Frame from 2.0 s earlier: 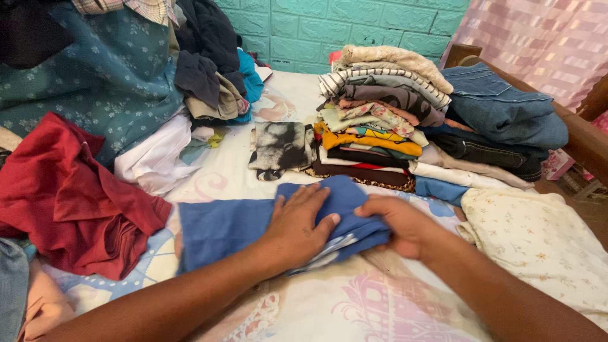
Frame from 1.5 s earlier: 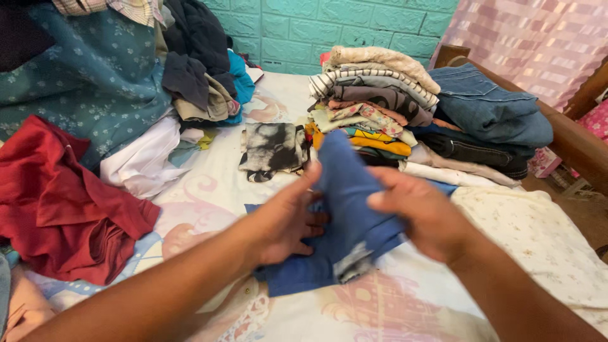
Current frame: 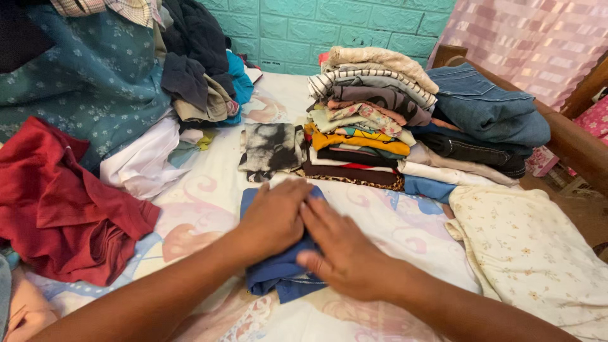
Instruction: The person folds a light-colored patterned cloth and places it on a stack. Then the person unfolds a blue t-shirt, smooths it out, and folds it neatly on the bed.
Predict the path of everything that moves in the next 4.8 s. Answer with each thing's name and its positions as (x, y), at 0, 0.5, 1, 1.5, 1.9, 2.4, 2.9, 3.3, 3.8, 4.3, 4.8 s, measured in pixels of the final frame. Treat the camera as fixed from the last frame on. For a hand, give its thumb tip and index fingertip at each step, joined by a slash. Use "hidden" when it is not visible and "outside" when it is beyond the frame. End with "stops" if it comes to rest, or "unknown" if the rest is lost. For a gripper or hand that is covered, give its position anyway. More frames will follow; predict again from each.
blue t-shirt with round logo: (283, 245) (287, 244) (295, 238) (320, 193) (323, 187) (300, 216) (308, 198) (307, 200) (306, 203) (305, 201) (309, 225)
left hand: (300, 210)/(309, 188) (290, 200)/(288, 197) (283, 189)/(281, 191) (307, 187)/(283, 161) (295, 186)/(313, 193) (274, 204)/(288, 201) (278, 174)/(293, 180) (280, 193)/(291, 189) (283, 190)/(292, 189) (275, 200)/(292, 188) (269, 195)/(296, 193)
right hand: (302, 261)/(305, 210) (307, 241)/(311, 204) (316, 228)/(313, 222) (353, 203)/(328, 185) (367, 207)/(338, 176) (337, 209)/(332, 205) (345, 200)/(335, 192) (346, 198)/(333, 197) (345, 205)/(329, 197) (345, 206)/(328, 197) (339, 197)/(323, 202)

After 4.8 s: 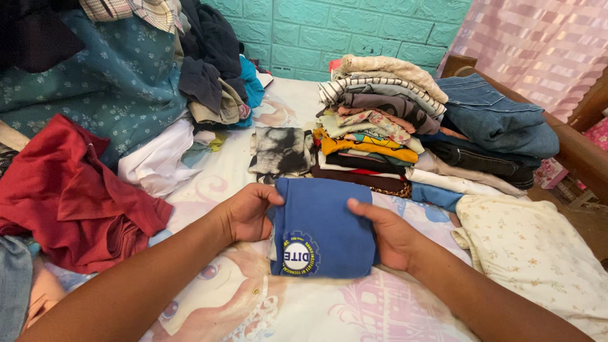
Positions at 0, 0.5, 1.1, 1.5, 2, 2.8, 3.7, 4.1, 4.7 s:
blue t-shirt with round logo: (321, 228) (322, 228) (323, 229) (322, 231) (326, 229) (328, 232) (266, 91) (271, 83) (294, 112)
left hand: (283, 197)/(309, 197) (284, 178)/(309, 197) (282, 174)/(311, 198) (286, 176)/(313, 202) (295, 187)/(314, 197) (289, 189)/(309, 204) (254, 83)/(263, 87) (258, 76)/(265, 79) (292, 114)/(298, 116)
right hand: (352, 202)/(335, 207) (347, 207)/(337, 205) (351, 209)/(339, 210) (350, 207)/(336, 214) (354, 205)/(339, 213) (347, 208)/(331, 214) (302, 177)/(292, 156) (282, 159)/(274, 138) (271, 173)/(273, 144)

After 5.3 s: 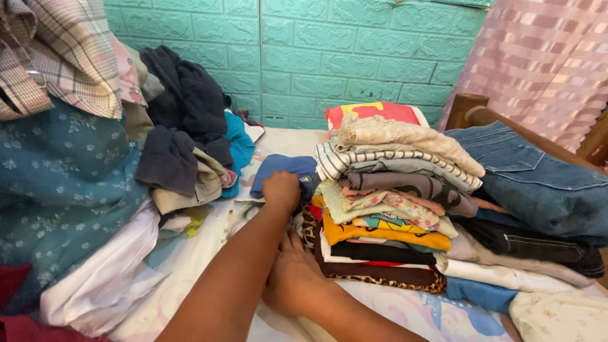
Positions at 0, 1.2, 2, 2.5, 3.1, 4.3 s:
blue t-shirt with round logo: (287, 175) (275, 202) stops
red t-shirt with white lettering: (24, 318) (24, 318) (24, 318) (24, 318) (24, 318) outside
left hand: (292, 187)/(293, 185) (284, 301)/(282, 271) (277, 304)/(268, 265) (278, 321)/(273, 286) outside/(138, 331) outside/(135, 336)
right hand: (254, 282)/(256, 235) (277, 326)/(283, 286) (279, 325)/(282, 296) (287, 336)/(289, 296) outside outside

